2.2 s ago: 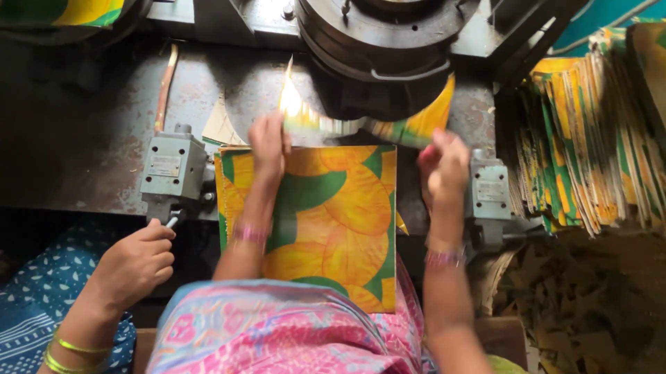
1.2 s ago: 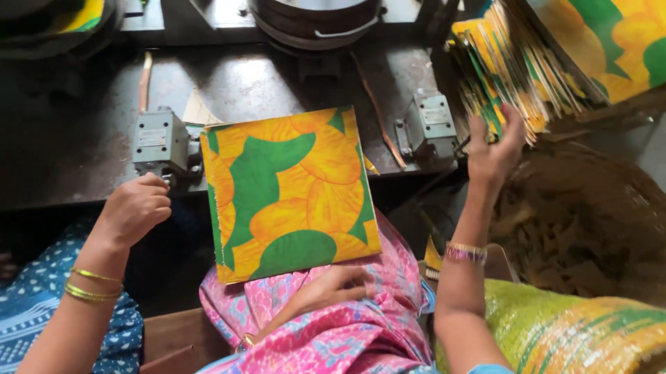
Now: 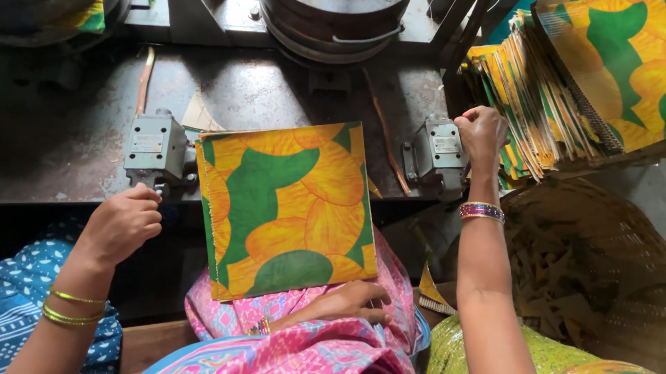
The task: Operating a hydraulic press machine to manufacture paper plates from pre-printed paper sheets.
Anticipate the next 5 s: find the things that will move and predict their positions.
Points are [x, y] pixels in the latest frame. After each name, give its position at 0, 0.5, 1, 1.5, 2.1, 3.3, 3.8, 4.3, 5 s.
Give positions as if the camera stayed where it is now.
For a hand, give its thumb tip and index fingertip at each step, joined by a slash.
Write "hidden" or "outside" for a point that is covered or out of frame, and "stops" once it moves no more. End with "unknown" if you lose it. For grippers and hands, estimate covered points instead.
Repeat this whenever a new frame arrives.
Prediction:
yellow-green printed sheet (pressed into a plate): [287, 208] [287, 208] [287, 208] [287, 208] [287, 208] [287, 208] [287, 208] [287, 208] [292, 235]
round yellow-green paper plate: hidden hidden [324, 23] [324, 23] [316, 26] [369, 216] hidden outside hidden
black press control lever: [466, 161] [463, 166] [461, 164] [465, 156] [482, 211] stops
left hand: [161, 220]/[170, 222] [156, 219]/[153, 216] [139, 177]/[133, 179] [334, 161]/[333, 150] [362, 65]/[342, 38] [270, 222]/[266, 211] outside outside [205, 285]/[199, 275]
right hand: [459, 120]/[463, 118] [454, 121]/[457, 118] [450, 122]/[455, 120] [454, 109]/[461, 106] [490, 201]/[508, 195] [407, 301]/[419, 277] outside [458, 298]/[471, 288] [372, 250]/[380, 245]

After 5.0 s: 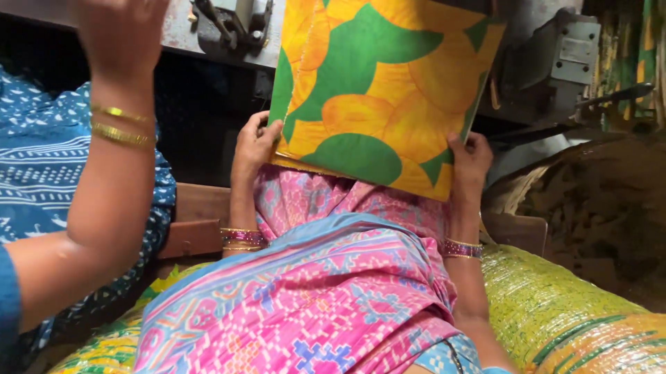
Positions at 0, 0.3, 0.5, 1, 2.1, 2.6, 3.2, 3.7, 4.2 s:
yellow-green printed sheet (pressed into a plate): [383, 88] [413, 79] [440, 18] outside outside outside outside stops
black press control lever: [618, 96] [618, 96] [618, 96] [618, 96] [618, 96] [618, 96] [605, 104] [595, 105] [592, 100]
left hand: [278, 121]/[271, 112] [238, 2]/[235, 2] outside outside outside outside outside [408, 179]/[404, 175] [411, 185]/[408, 181]
right hand: [452, 134]/[457, 135] [492, 136]/[495, 134] [517, 94]/[518, 91] outside outside outside [655, 73]/[648, 72] [647, 101]/[606, 117] [644, 96]/[602, 114]

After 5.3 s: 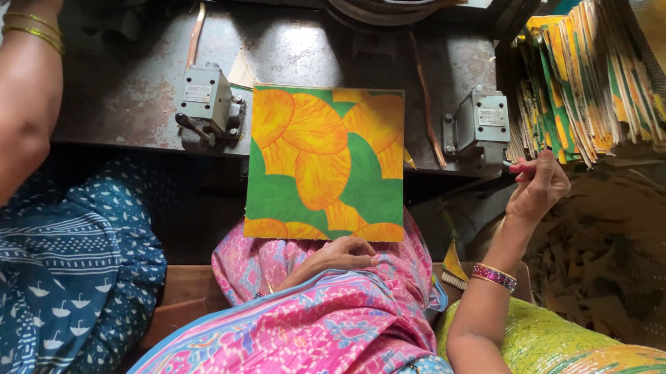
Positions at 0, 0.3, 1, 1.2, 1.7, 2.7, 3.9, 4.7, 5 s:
black press control lever: [513, 165] [517, 165] [523, 161] [523, 157] [521, 156] [521, 156] [521, 156] [477, 151] [472, 146]
curved yellow-green paper trimming: hidden hidden [443, 4] [443, 4] [443, 4] [367, 203] hidden hidden hidden
left hand: [373, 264]/[371, 257] [354, 256]/[353, 251] [397, 263]/[394, 261] [379, 264]/[379, 263] [323, 108]/[331, 109] [343, 207]/[346, 216] [375, 301]/[372, 284] [319, 231]/[315, 223] [355, 263]/[351, 251]
right hand: [550, 151]/[526, 170] [553, 151]/[530, 168] [555, 127]/[534, 147] [554, 118]/[534, 136] [469, 67]/[474, 58] [388, 204]/[385, 197] [516, 117]/[548, 115] [464, 96]/[471, 103] [464, 92]/[467, 100]

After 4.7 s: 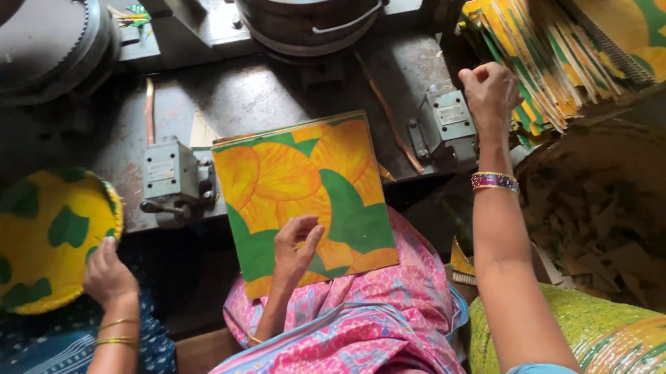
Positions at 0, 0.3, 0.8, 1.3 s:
left hand: [323, 228]/[319, 220] [363, 258]/[359, 246] [371, 243]/[363, 219] [341, 110]/[319, 86]
right hand: [464, 73]/[472, 79] [463, 69]/[468, 77] [454, 72]/[460, 77] [440, 81]/[449, 87]

